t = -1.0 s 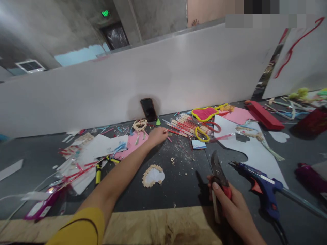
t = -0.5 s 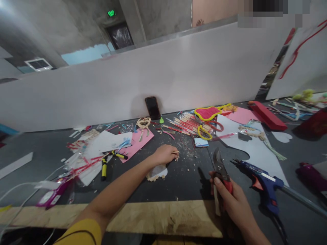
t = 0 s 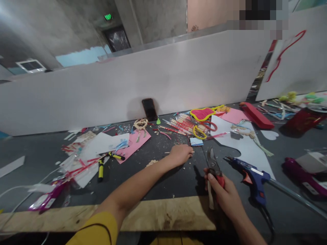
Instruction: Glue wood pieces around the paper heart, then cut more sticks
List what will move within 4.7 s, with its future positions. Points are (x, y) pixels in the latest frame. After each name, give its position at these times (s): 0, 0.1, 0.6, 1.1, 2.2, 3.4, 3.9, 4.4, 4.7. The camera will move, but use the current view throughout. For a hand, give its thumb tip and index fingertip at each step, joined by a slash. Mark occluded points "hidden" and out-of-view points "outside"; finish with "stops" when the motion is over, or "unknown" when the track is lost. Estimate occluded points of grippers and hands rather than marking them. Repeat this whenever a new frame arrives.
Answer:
red-handled pruning shears: (215, 171) (215, 171) (214, 170) (215, 170) (215, 171) (190, 180) (178, 191) (173, 193) (173, 195)
thin wooden stick: (189, 152) (188, 153) (185, 159) (183, 164) (176, 162) (133, 177) (144, 181) (147, 183) (147, 184)
left hand: (191, 155)/(190, 156) (188, 155)/(188, 157) (185, 163)/(186, 162) (185, 167)/(184, 168) (176, 162)/(177, 165) (133, 179)/(141, 170) (147, 180)/(153, 184) (151, 181)/(155, 185) (152, 182)/(155, 187)
right hand: (208, 175)/(204, 171) (208, 175)/(204, 171) (207, 174)/(204, 171) (207, 174)/(204, 170) (207, 175)/(205, 171) (187, 184)/(189, 178) (181, 197)/(179, 198) (180, 200)/(177, 203) (182, 202)/(176, 203)

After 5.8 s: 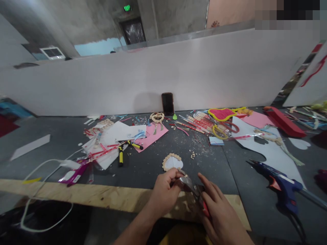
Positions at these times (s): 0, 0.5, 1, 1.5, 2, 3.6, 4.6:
red-handled pruning shears: (197, 194) (198, 196) (199, 197) (203, 191) (220, 168) (221, 170) (229, 169)
thin wooden stick: (178, 178) (177, 180) (179, 185) (183, 179) (174, 157) (180, 115) (178, 152)
left hand: (183, 181)/(187, 184) (181, 183)/(186, 187) (189, 181)/(188, 189) (191, 179)/(191, 185) (181, 158)/(180, 160) (182, 118)/(180, 115) (182, 153)/(184, 151)
right hand: (207, 209)/(198, 203) (205, 206)/(193, 184) (211, 208)/(196, 182) (214, 201)/(201, 186) (214, 170)/(208, 167) (216, 171)/(208, 171) (223, 175)/(225, 186)

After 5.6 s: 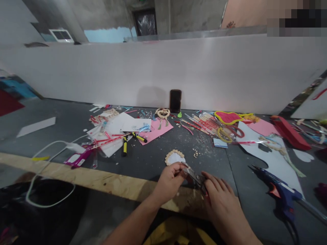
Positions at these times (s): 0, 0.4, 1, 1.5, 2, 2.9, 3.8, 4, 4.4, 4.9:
red-handled pruning shears: (199, 182) (199, 186) (201, 189) (200, 186) (201, 192) (201, 189) (201, 185) (201, 187) (202, 188) (202, 189)
thin wooden stick: (180, 170) (182, 174) (185, 176) (184, 174) (186, 179) (187, 177) (185, 175) (185, 176) (186, 176) (187, 178)
left hand: (189, 170)/(190, 175) (186, 176)/(191, 177) (195, 180)/(196, 185) (190, 176)/(192, 177) (197, 180)/(193, 182) (197, 177)/(194, 178) (191, 176)/(195, 177) (194, 179)/(195, 180) (194, 178)/(196, 179) (199, 179)/(197, 182)
right hand: (209, 191)/(201, 187) (210, 195)/(199, 172) (215, 205)/(199, 178) (210, 199)/(198, 178) (212, 205)/(198, 183) (211, 201)/(201, 182) (211, 196)/(202, 178) (212, 199)/(202, 178) (212, 199)/(202, 181) (213, 202)/(202, 180)

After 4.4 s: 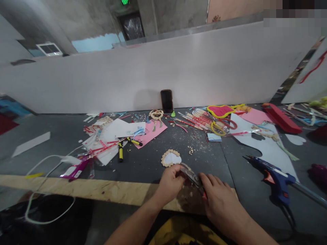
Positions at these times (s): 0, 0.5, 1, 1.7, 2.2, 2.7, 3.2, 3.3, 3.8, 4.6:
right hand: (208, 193)/(198, 177) (209, 196)/(197, 175) (209, 192)/(198, 173) (210, 192)/(198, 173) (208, 190)/(199, 175) (206, 188)/(198, 184) (208, 194)/(197, 175) (207, 191)/(198, 174) (204, 189)/(198, 186) (209, 192)/(197, 174)

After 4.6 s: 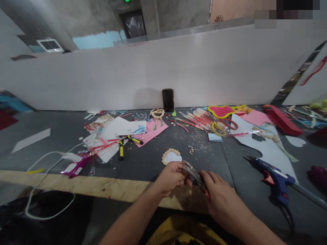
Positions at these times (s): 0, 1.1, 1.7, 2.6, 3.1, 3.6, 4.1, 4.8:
red-handled pruning shears: (198, 179) (208, 164) (231, 155) (217, 157) (220, 164) (204, 172) (199, 179) (199, 181)
thin wooden stick: (182, 171) (181, 166) (188, 145) (187, 162) (189, 172) (179, 167) (180, 169) (183, 173)
left hand: (191, 172)/(192, 175) (197, 154)/(195, 153) (190, 148)/(192, 147) (192, 161)/(196, 158) (194, 173)/(199, 174) (184, 164)/(187, 167) (187, 168)/(190, 173) (185, 176)/(193, 175)
right hand: (209, 191)/(198, 173) (207, 170)/(198, 165) (225, 155)/(221, 149) (213, 159)/(209, 155) (210, 167)/(204, 169) (209, 179)/(203, 177) (209, 186)/(201, 183) (210, 194)/(197, 173)

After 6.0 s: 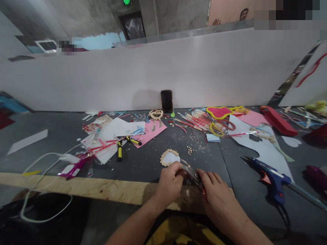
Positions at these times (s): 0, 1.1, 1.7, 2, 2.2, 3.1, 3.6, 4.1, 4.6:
red-handled pruning shears: (196, 180) (198, 184) (201, 182) (201, 179) (198, 178) (203, 180) (199, 180) (205, 175) (212, 161)
thin wooden stick: (179, 171) (180, 175) (183, 170) (182, 169) (181, 170) (184, 168) (183, 171) (184, 166) (172, 154)
left hand: (185, 172)/(189, 173) (192, 177)/(191, 180) (187, 169)/(190, 175) (187, 168)/(190, 172) (190, 171)/(190, 173) (191, 165)/(190, 170) (193, 173)/(192, 176) (192, 164)/(190, 171) (177, 155)/(176, 158)
right hand: (207, 189)/(196, 172) (210, 197)/(197, 177) (206, 188)/(196, 177) (205, 186)/(196, 174) (209, 189)/(198, 170) (204, 183)/(198, 182) (210, 191)/(196, 172) (205, 180)/(199, 180) (207, 163)/(202, 160)

